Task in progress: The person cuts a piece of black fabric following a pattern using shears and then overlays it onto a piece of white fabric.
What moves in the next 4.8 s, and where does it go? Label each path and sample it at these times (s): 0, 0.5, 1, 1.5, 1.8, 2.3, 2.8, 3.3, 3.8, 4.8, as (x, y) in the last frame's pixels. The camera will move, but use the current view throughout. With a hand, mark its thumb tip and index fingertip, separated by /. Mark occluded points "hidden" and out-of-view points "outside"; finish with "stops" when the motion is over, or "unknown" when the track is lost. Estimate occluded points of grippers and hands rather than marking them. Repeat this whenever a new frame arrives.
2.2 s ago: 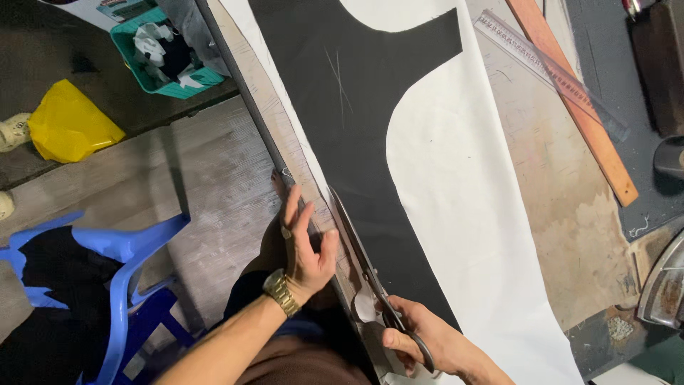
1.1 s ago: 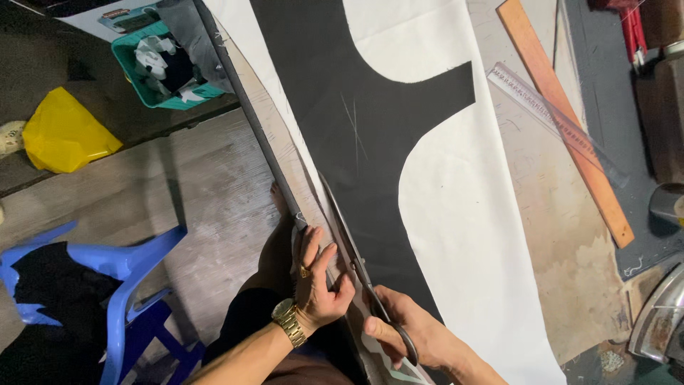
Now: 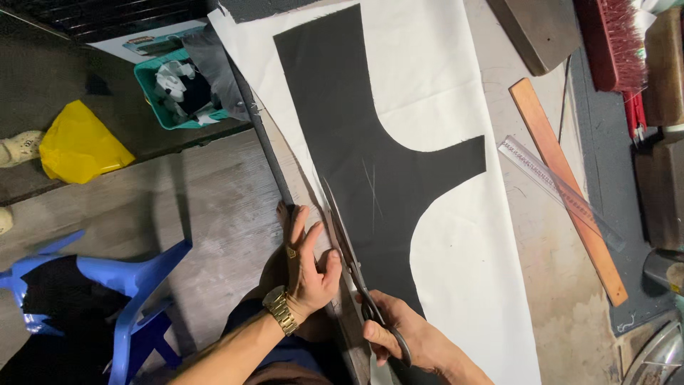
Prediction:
large metal tailor's shears: (356, 273) (349, 250) (343, 234) (331, 211) (322, 188) (319, 171) (311, 147) (297, 111) (391, 189) (356, 331)
long white fabric strip: hidden hidden hidden hidden hidden (247, 42) (247, 42) (247, 42) (271, 152) (216, 261)
left hand: (331, 251)/(318, 223) (327, 251)/(319, 223) (297, 191)/(275, 164) (290, 150)/(270, 119) (290, 153)/(273, 119) (269, 104)/(249, 68) (271, 101)/(246, 63) (277, 100)/(251, 57) (241, 149)/(245, 154) (228, 241)/(225, 243)
right hand: (361, 324)/(347, 314) (358, 300)/(349, 302) (347, 283)/(344, 287) (326, 254)/(331, 261) (322, 231)/(315, 240) (316, 213)/(313, 225) (302, 187)/(307, 202) (288, 147)/(297, 170) (318, 245)/(353, 223) (282, 339)/(305, 335)

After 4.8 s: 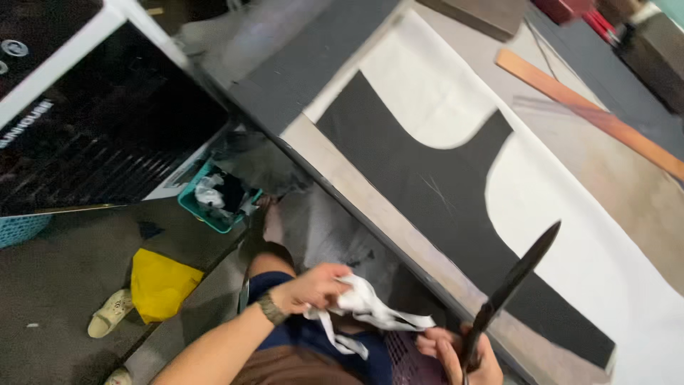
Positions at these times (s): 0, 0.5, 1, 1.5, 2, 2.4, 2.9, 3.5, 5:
large metal tailor's shears: (497, 305) (394, 253) (286, 198) (286, 154) (291, 148) (304, 131) (315, 121) (324, 107) (441, 272)
long white fabric strip: (361, 305) (211, 190) stops
left hand: (352, 288)/(351, 291) (189, 192)/(187, 195) (239, 125)/(244, 131) (321, 108)/(313, 119) (317, 113)/(311, 123) (317, 113)/(309, 124) (317, 113)/(308, 124) (316, 112)/(310, 124) (347, 222)/(344, 226)

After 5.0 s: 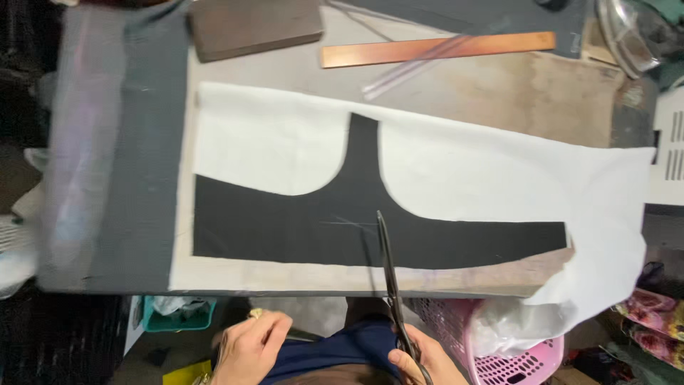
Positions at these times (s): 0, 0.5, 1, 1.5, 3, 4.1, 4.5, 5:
large metal tailor's shears: (392, 294) (563, 337) (559, 313) (592, 288) (519, 229) (477, 248) (474, 251) (460, 254)
left hand: (282, 320)/(283, 324) (478, 240)/(473, 243) (533, 246)/(532, 249) (561, 259)/(556, 256) (482, 260)/(480, 261) (476, 280)/(476, 282) (467, 285)/(468, 289) (459, 296)/(457, 298)
right hand: (388, 350)/(379, 332) (579, 367)/(541, 358) (582, 352)/(557, 335) (610, 312)/(586, 302) (574, 248)/(550, 252) (512, 282)/(495, 278) (516, 284)/(503, 291) (499, 294)/(477, 289)

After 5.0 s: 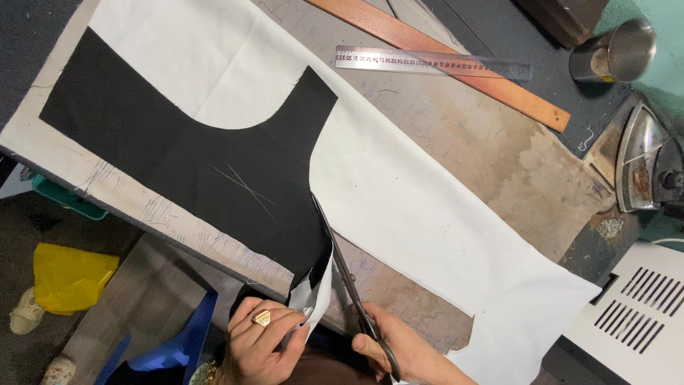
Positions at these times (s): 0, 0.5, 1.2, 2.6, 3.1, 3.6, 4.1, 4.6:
large metal tailor's shears: (349, 280) (330, 270) (309, 256) (279, 210) (287, 181) (295, 166) (396, 210) (385, 153)
black fabric pattern piece: (248, 187) (249, 177) (251, 176) (218, 150) (208, 148) (198, 148) (172, 129) (181, 139)
large white fabric sheet: (454, 237) (454, 237) (454, 237) (454, 237) (454, 237) (454, 237) (476, 248) (447, 238)
left hand: (306, 320)/(303, 321) (266, 308)/(264, 315) (220, 302)/(215, 302) (96, 178)/(104, 185) (106, 172)/(110, 178) (137, 194)/(129, 196) (180, 181)/(179, 171) (191, 182)/(191, 175)
right hand: (353, 341)/(347, 325) (319, 324)/(325, 312) (287, 308)/(295, 302) (225, 237)/(243, 249) (234, 203)/(254, 216) (243, 189)/(261, 208) (399, 259)/(390, 254) (397, 199)/(402, 198)

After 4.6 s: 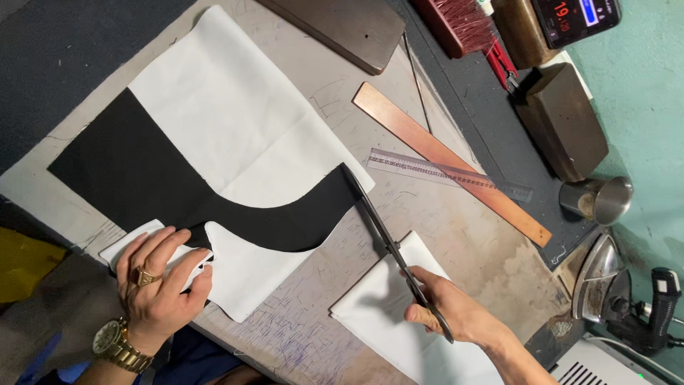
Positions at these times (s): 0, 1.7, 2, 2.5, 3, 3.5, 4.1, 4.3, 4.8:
large metal tailor's shears: (395, 251) hidden (125, 248) (125, 343) outside outside outside outside outside
black fabric pattern piece: (203, 214) (205, 198) stops
left hand: (206, 262)/(206, 251) (152, 289)/(145, 266) (153, 298)/(175, 292) outside/(54, 335) outside outside outside outside outside

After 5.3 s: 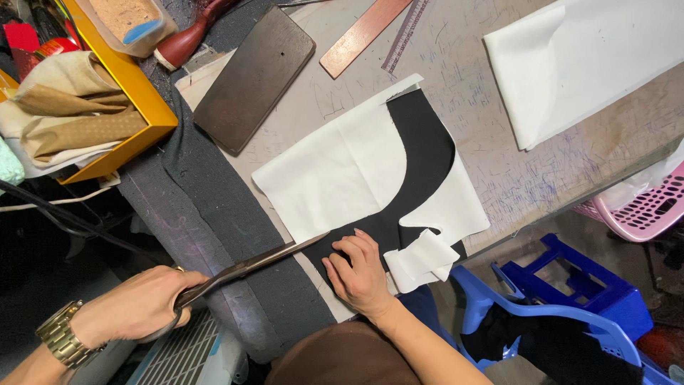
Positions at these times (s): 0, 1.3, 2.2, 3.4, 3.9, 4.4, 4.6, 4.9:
large metal tailor's shears: (237, 269) (281, 253) (298, 251) (257, 286) (397, 269) (382, 318) (371, 321) (356, 311)
smaller white fabric panel: (331, 171) (331, 171) (331, 171) (331, 171) (331, 171) (339, 157) (341, 155) (343, 153)
left hand: (178, 314)/(193, 302) (226, 297)/(240, 268) (259, 296)/(260, 271) (238, 339)/(249, 318) (365, 314)/(380, 267) (297, 213)/(296, 214) (304, 199)/(297, 197) (304, 195)/(297, 192)
right hand: (326, 258)/(332, 257) (337, 261)/(342, 262) (349, 260)/(348, 263) (341, 306)/(336, 299) (378, 355)/(394, 281) (384, 370)/(372, 368) (382, 363)/(351, 362) (360, 350)/(330, 343)

